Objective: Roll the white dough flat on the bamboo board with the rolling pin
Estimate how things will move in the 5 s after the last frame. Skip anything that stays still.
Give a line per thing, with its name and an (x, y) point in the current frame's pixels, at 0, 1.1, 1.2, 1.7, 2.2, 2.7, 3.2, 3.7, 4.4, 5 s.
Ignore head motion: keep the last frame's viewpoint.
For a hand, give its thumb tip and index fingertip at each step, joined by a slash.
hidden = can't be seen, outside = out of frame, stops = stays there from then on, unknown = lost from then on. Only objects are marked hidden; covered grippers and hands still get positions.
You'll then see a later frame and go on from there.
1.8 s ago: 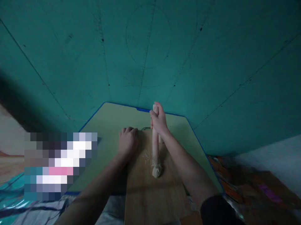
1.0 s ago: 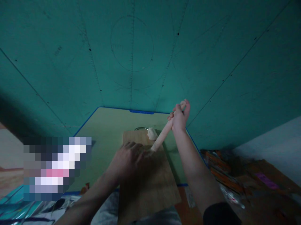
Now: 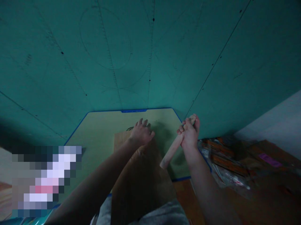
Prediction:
wooden rolling pin: (177, 143) (168, 147) (166, 147) (165, 151) (147, 121) (140, 131) (141, 126) (151, 123) (162, 127) (160, 126)
left hand: (153, 131)/(150, 129) (132, 133)/(131, 125) (140, 133)/(133, 125) (132, 129)/(131, 133) (125, 135)/(124, 121) (125, 132)/(128, 134) (125, 132)/(128, 135) (123, 134)/(124, 130) (126, 134)/(128, 132) (126, 133)/(128, 132)
right hand: (186, 118)/(193, 116) (171, 128)/(183, 113) (169, 129)/(181, 114) (164, 136)/(181, 119) (142, 99)/(150, 84) (132, 111)/(133, 103) (135, 104)/(137, 95) (147, 103)/(152, 95) (166, 108)/(173, 101) (163, 107)/(169, 102)

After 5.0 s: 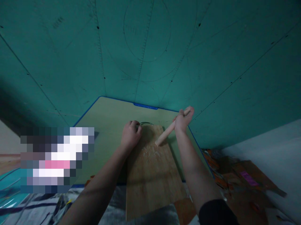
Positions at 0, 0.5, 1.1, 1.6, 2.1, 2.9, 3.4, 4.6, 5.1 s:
wooden rolling pin: (173, 127) (164, 131) (178, 118) (182, 123) (186, 122) (187, 132) (186, 136) (162, 121) (145, 133)
white dough lump: hidden hidden (148, 140) (146, 142) (141, 143) (144, 150) (137, 149) hidden (135, 132)
left hand: (140, 126)/(141, 126) (138, 126)/(139, 123) (150, 141)/(147, 133) (152, 140)/(147, 134) (143, 139)/(141, 133) (152, 149)/(148, 148) (145, 146)/(142, 144) (137, 131)/(139, 125) (134, 128)/(136, 127)
right hand: (181, 109)/(188, 106) (171, 114)/(176, 111) (200, 99)/(203, 100) (210, 94)/(222, 87) (211, 97)/(221, 92) (200, 107)/(210, 102) (195, 111)/(204, 103) (173, 99)/(181, 93) (143, 106)/(147, 99)

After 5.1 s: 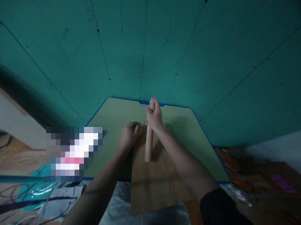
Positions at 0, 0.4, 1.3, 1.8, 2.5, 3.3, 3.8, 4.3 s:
wooden rolling pin: (150, 132) (154, 120) (153, 120) (149, 121) (151, 126) (167, 129) (170, 131) (176, 130)
white dough lump: (140, 131) (140, 131) (140, 130) (140, 131) (140, 131) (140, 131) (140, 131) (143, 138)
left hand: (139, 127)/(141, 126) (138, 126)/(141, 126) (138, 126)/(140, 125) (138, 126)/(141, 126) (138, 126)/(141, 126) (138, 126)/(141, 126) (138, 126)/(140, 126) (146, 132)/(147, 127)
right hand: (146, 104)/(150, 96) (150, 96)/(155, 86) (152, 97)/(157, 88) (144, 99)/(147, 90) (142, 101)/(144, 92) (166, 107)/(170, 100) (174, 108)/(179, 103) (184, 106)/(188, 114)

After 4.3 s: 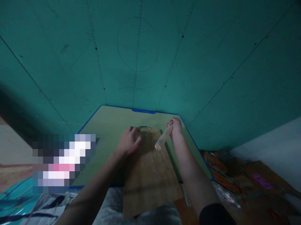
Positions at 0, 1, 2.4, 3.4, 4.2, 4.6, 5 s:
wooden rolling pin: (166, 134) (192, 142) (202, 146) (175, 128) (157, 128) (148, 133) (143, 129)
white dough lump: (136, 142) (147, 163) (147, 170) (128, 152) (132, 142) stops
left hand: (138, 136)/(139, 132) (143, 141)/(144, 153) (155, 171)/(153, 158) (133, 136)/(129, 143) (131, 126)/(132, 134) (131, 129)/(132, 137) (130, 129)/(132, 137)
right hand: (172, 113)/(176, 119) (225, 112)/(253, 98) (231, 124)/(277, 100) (179, 108)/(188, 101) (159, 106)/(164, 99) (148, 107)/(152, 100) (142, 105)/(146, 98)

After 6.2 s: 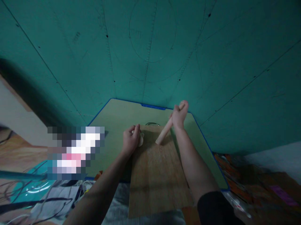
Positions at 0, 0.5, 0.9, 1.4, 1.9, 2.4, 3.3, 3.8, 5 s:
wooden rolling pin: (167, 126) (177, 131) (182, 129) (191, 133) (222, 153) (203, 153) (191, 153) stops
white dough lump: (141, 139) (141, 138) (139, 134) (159, 145) (160, 153) (133, 146) (161, 150) (147, 164) (159, 172)
left hand: (139, 125)/(140, 134) (139, 125)/(141, 133) (136, 126)/(137, 129) (163, 148)/(158, 139) (159, 150)/(157, 142) (133, 135)/(134, 139) (144, 126)/(165, 139) (158, 192)/(141, 156) (158, 190)/(139, 156)

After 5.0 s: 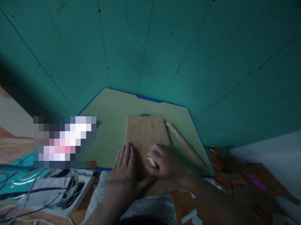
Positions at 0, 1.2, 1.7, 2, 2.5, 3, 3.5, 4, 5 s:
white dough lump: (152, 161) (141, 151) (150, 159) (155, 165) (148, 137) (139, 150) (142, 145) (144, 149) (140, 128)
left hand: (151, 178)/(133, 146) (151, 175)/(133, 145) (150, 177)/(134, 145) (150, 176)/(135, 145) (150, 175)/(136, 145) (151, 180)/(135, 146) (151, 170)/(134, 140) (150, 174)/(136, 142) (151, 174)/(136, 142)
right hand: (147, 162)/(147, 157) (144, 161)/(137, 148) (131, 141)/(130, 134) (154, 168)/(150, 160) (145, 121)/(143, 119) (139, 149)/(135, 139) (146, 143)/(141, 136) (143, 137)/(140, 134) (139, 126)/(136, 124)

